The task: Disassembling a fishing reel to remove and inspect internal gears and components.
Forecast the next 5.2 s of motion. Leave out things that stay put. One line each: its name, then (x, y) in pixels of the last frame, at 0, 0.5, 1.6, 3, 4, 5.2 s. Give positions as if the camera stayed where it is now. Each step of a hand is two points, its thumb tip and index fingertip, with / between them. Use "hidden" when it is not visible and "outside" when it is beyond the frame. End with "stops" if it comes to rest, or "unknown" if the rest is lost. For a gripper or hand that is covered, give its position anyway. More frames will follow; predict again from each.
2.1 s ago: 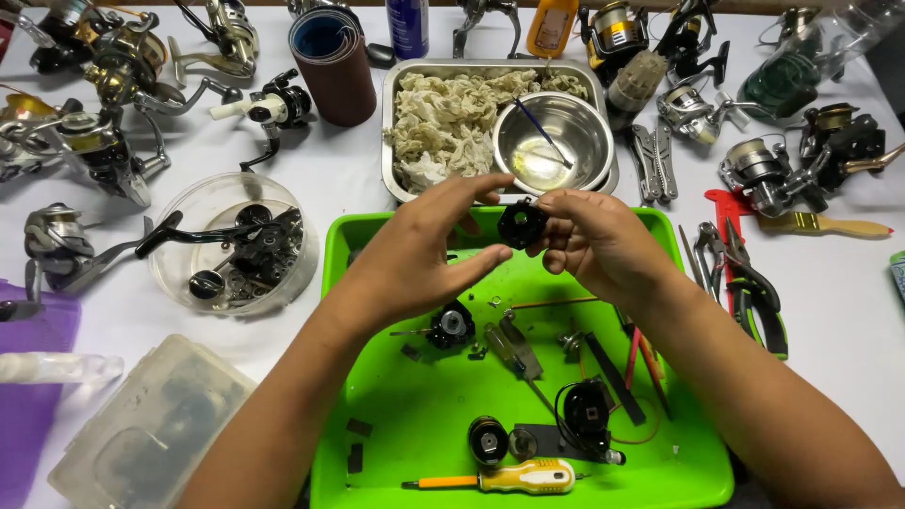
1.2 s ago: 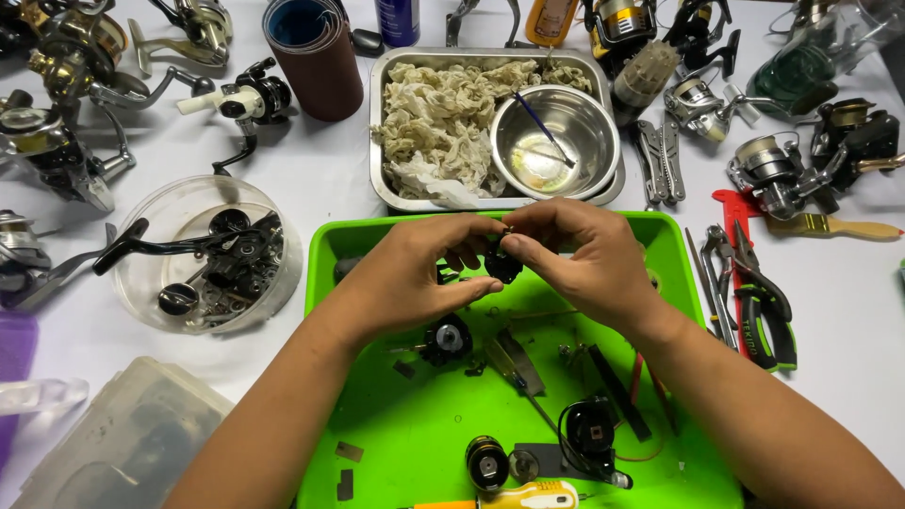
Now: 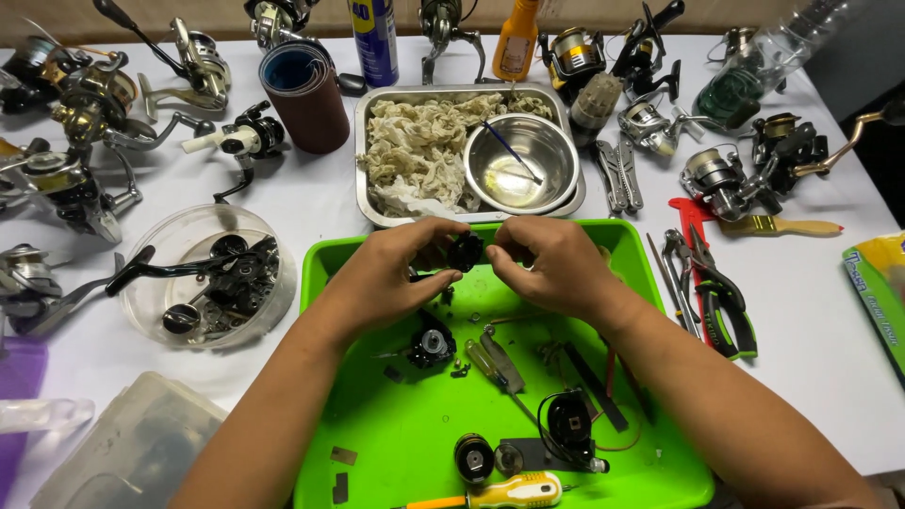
black reel body with foot and gear: (431, 344) (431, 344) (431, 344) (431, 344) (431, 344) (440, 319)
left hand: (457, 276)/(467, 228) (455, 273)/(467, 223) (459, 273)/(469, 225) (455, 272)/(469, 225) (445, 251)/(452, 191) (380, 212)/(396, 188)
right hand: (494, 247)/(497, 251) (490, 252)/(467, 216) (485, 260)/(460, 221) (481, 253)/(457, 220) (492, 253)/(479, 231) (430, 291)/(416, 253)

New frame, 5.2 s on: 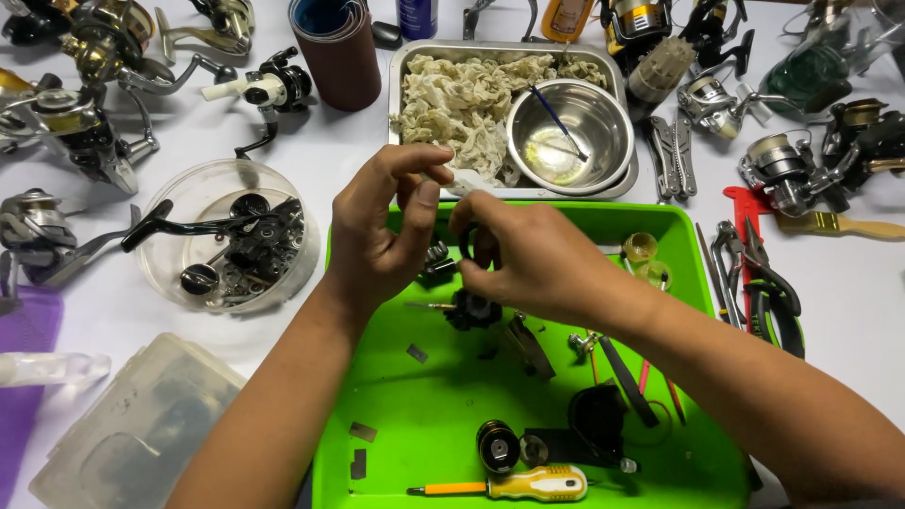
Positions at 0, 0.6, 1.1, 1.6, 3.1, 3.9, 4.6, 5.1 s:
black reel body with foot and gear: (477, 301) (538, 241) stops
left hand: (428, 181)/(447, 155) (498, 250)/(502, 236) (497, 241)/(498, 236) (493, 244)/(497, 237) (491, 249)/(494, 235) (498, 250)/(500, 232) (494, 250)/(492, 240) (494, 251)/(492, 237)
right hand: (467, 269)/(454, 228) (526, 201)/(524, 165) (527, 195)/(537, 135) (526, 195)/(523, 146) stops

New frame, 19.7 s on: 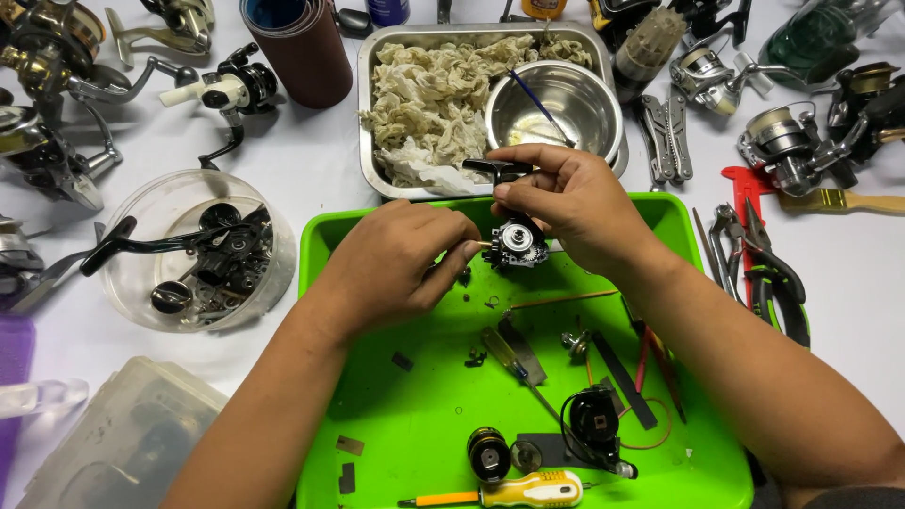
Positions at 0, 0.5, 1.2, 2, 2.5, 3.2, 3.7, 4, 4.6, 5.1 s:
black reel body with foot and gear: (516, 239) (517, 238) (518, 238) (518, 239) (518, 239) (520, 226) (501, 221) (486, 213) (462, 191) (441, 167)
left hand: (473, 245)/(468, 245) (473, 244)/(465, 244) (472, 245)/(466, 246) (474, 243)/(463, 249) (474, 245)/(470, 243) (468, 226)/(472, 148) (485, 240)/(503, 178) (473, 225)/(483, 183) (451, 204)/(453, 173) (431, 179)/(426, 145)
right hand: (498, 191)/(494, 153) (500, 191)/(496, 153) (500, 191)/(496, 152) (499, 192)/(495, 153) (499, 190)/(495, 152) (506, 181)/(502, 118) (489, 180)/(484, 116) (506, 202)/(500, 93) (575, 176)/(573, 109) (558, 113)/(539, 92)

